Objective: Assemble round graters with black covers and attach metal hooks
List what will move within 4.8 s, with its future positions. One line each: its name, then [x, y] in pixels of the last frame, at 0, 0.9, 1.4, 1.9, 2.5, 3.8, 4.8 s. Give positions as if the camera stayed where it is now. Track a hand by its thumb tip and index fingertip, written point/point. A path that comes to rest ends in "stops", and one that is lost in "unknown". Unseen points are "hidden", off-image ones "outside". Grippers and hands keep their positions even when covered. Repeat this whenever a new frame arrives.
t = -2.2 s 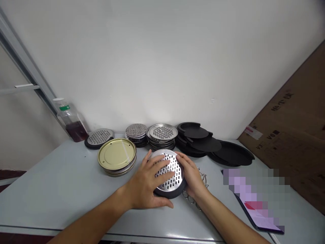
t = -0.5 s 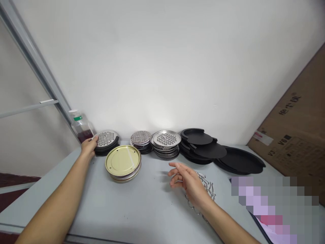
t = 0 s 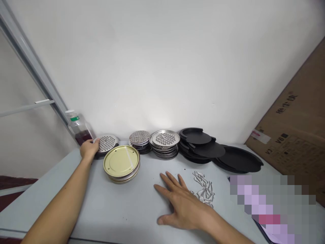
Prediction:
gold metal base plate: [121, 161] [123, 161] [123, 161] [131, 163] [163, 199] stops
left hand: [98, 140]/[94, 140] [113, 147]/[114, 149] [113, 148]/[114, 149] [123, 145]/[125, 145] [158, 172]/[161, 175] [164, 192]/[164, 171] [153, 157]/[153, 152]
right hand: [160, 230]/[155, 185] [174, 234]/[161, 182] [175, 230]/[162, 179] [178, 229]/[164, 178] [183, 184]/[169, 176] [182, 179]/[172, 173] [173, 178]/[169, 174]

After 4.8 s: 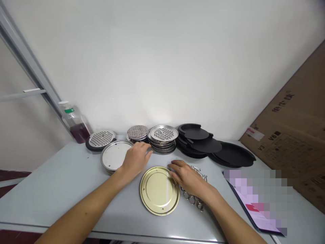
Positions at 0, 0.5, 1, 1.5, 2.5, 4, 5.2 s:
small toothed metal grater disc: [138, 131] [139, 131] [139, 132] [148, 146] [160, 186] [158, 189] [157, 189]
left hand: [151, 151]/[152, 146] [142, 136]/[139, 134] [142, 136]/[141, 135] [148, 157]/[147, 156] [153, 202]/[154, 199] [150, 203]/[156, 175] [149, 200]/[159, 189]
right hand: [170, 171]/[167, 168] [167, 193]/[165, 165] [173, 210]/[164, 166] [176, 213]/[164, 166] [173, 216]/[171, 171] [172, 220]/[170, 177] [172, 217]/[169, 181]

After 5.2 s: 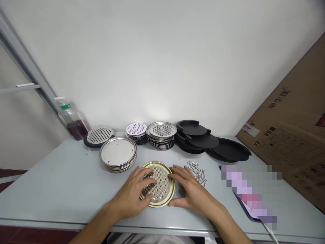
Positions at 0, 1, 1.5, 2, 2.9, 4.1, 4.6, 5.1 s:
left hand: [147, 195]/[157, 184] [147, 195]/[157, 173] [146, 195]/[156, 172] [149, 174]/[154, 166] [141, 172]/[155, 166] [151, 202]/[158, 174] [153, 199]/[158, 173] [153, 199]/[159, 174]
right hand: [170, 209]/[168, 176] [168, 205]/[167, 180] [168, 206]/[166, 181] [169, 206]/[167, 177] [168, 205]/[167, 178] [169, 205]/[167, 177] [170, 202]/[168, 174] [168, 154]/[164, 148]

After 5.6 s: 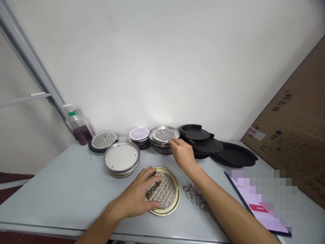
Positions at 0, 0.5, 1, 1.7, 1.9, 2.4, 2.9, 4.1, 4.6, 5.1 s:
small toothed metal grater disc: [161, 190] [161, 190] [156, 196] hidden hidden hidden hidden hidden hidden hidden
perforated steel grater lid: [165, 134] [162, 134] [172, 176] [166, 186] [164, 187] [162, 188] stops
left hand: [157, 208]/[162, 178] [159, 211]/[160, 174] [152, 217]/[146, 164] [154, 221]/[153, 173] [154, 220]/[153, 173] [156, 220]/[154, 173] [154, 221]/[156, 176] [156, 213]/[158, 177] [156, 211]/[157, 176] [156, 212]/[158, 178]
right hand: [172, 144]/[168, 144] [177, 152]/[172, 147] [192, 174]/[188, 173] [175, 209]/[178, 171] [175, 218]/[176, 171] [174, 214]/[172, 176] [175, 214]/[172, 178] [174, 210]/[171, 177] stops

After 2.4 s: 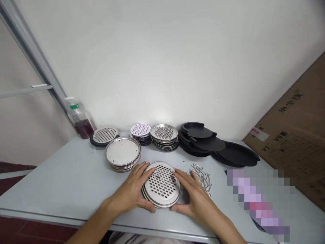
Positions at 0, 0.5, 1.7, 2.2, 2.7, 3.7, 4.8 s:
perforated steel grater lid: [162, 184] [162, 185] [162, 185] [162, 185] [162, 185] [161, 183] [163, 191]
round black cover: [197, 130] [197, 130] [197, 130] [197, 130] [197, 130] [197, 129] [163, 181]
left hand: [155, 213]/[154, 169] [153, 214]/[157, 172] [155, 207]/[158, 173] [155, 206]/[158, 171] [155, 206]/[158, 174] [155, 205]/[158, 173] [154, 210]/[149, 160]
right hand: [173, 209]/[173, 172] [174, 209]/[172, 175] [173, 206]/[172, 174] [173, 207]/[171, 175] [172, 207]/[171, 175] [202, 136]/[197, 137] [185, 196]/[178, 197]

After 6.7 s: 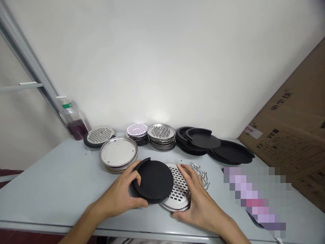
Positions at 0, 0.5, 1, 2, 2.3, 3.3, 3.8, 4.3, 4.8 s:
perforated steel grater lid: [174, 186] [176, 187] [176, 187] [190, 171] [176, 181] [168, 182] [166, 182] stops
round black cover: [153, 180] [152, 182] [153, 183] [155, 186] [156, 187] stops
left hand: [144, 204]/[137, 188] [139, 205]/[136, 192] [143, 212]/[144, 189] [150, 210]/[143, 195] [154, 211]/[153, 180] [156, 212]/[156, 178] [155, 215]/[154, 173] [154, 214]/[151, 167] [155, 212]/[151, 167]
right hand: [176, 215]/[178, 167] [185, 171]/[186, 167] [181, 170]/[187, 176] [206, 165]/[206, 157] [187, 174]/[185, 163] [178, 208]/[176, 174] [176, 204]/[175, 172] [176, 202]/[175, 169] [180, 201]/[177, 168]

